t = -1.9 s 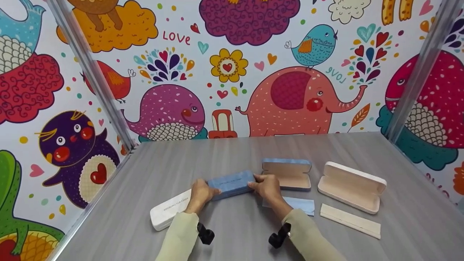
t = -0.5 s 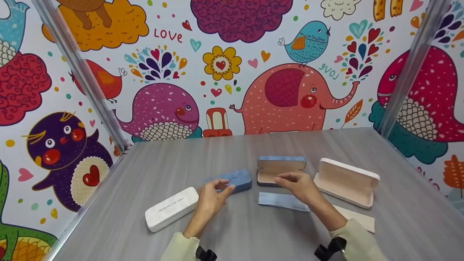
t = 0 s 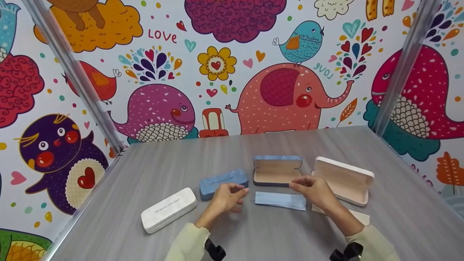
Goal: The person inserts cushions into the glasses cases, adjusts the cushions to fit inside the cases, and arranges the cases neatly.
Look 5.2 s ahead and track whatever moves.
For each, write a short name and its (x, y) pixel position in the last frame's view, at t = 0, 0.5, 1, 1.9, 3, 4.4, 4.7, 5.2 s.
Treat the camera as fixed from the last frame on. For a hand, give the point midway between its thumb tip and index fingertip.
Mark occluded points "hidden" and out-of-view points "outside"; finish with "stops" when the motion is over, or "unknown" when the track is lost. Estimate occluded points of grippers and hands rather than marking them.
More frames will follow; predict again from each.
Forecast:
light blue cloth cushion: (280, 200) (280, 200) (281, 200) (282, 201) (281, 192) (277, 173) stops
left hand: (247, 192) (256, 194) (260, 195) (261, 203) (261, 190) (256, 173) stops
right hand: (291, 188) (301, 193) (303, 196) (301, 201) (301, 194) (297, 173) stops

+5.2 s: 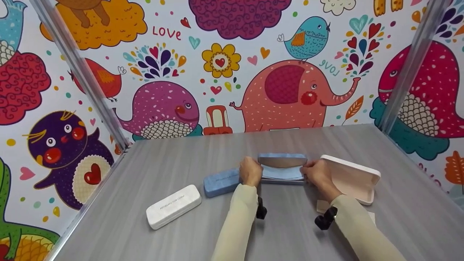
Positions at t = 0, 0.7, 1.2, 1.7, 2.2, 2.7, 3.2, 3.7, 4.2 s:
left hand: (257, 170) (255, 168) (259, 152) (262, 154) (264, 162) (263, 162) (264, 165) (264, 169) (262, 170)
right hand: (302, 173) (308, 170) (302, 161) (304, 158) (301, 159) (300, 163) (300, 166) (301, 173) (302, 176)

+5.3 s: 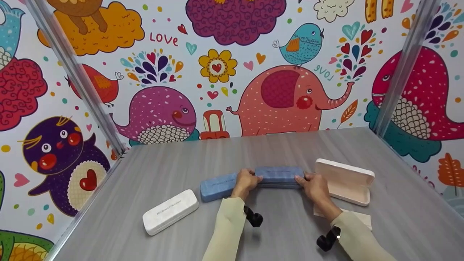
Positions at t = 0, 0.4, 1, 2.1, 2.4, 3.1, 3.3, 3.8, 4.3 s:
left hand: (258, 178) (258, 179) (257, 176) (281, 181) (292, 195) (316, 208) (316, 208) (316, 211) (316, 215)
right hand: (297, 179) (297, 181) (295, 180) (331, 190) (346, 198) (365, 213) (365, 215) (361, 219) (362, 221)

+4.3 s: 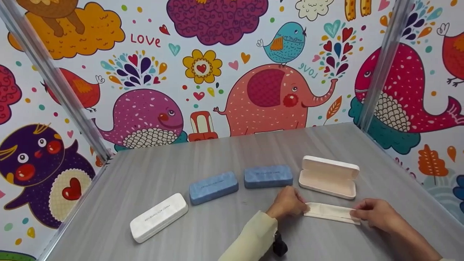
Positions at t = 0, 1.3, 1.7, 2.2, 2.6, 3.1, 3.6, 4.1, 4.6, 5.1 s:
cream cloth cushion: (331, 212) (326, 185) (326, 182) (328, 182) (328, 184) stops
left hand: (305, 211) (302, 179) (302, 176) (305, 177) (305, 176) (304, 177) (301, 169) (308, 163) stops
right hand: (350, 215) (344, 189) (344, 186) (347, 185) (347, 187) (346, 188) (361, 184) (359, 172) (355, 172) (355, 174)

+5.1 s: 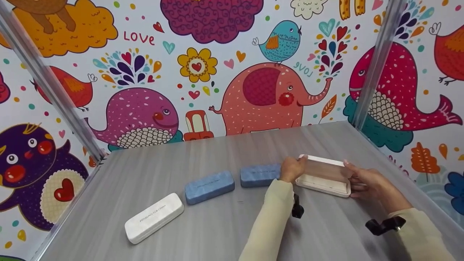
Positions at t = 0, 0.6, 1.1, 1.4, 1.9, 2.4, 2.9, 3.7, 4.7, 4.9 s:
left hand: (304, 164) (305, 167) (304, 170) (304, 172) (305, 172) (302, 170) (301, 173) (299, 177) (300, 182) (299, 183)
right hand: (350, 172) (348, 174) (347, 176) (348, 177) (349, 179) (349, 179) (346, 183) (349, 183) (348, 186) (347, 187)

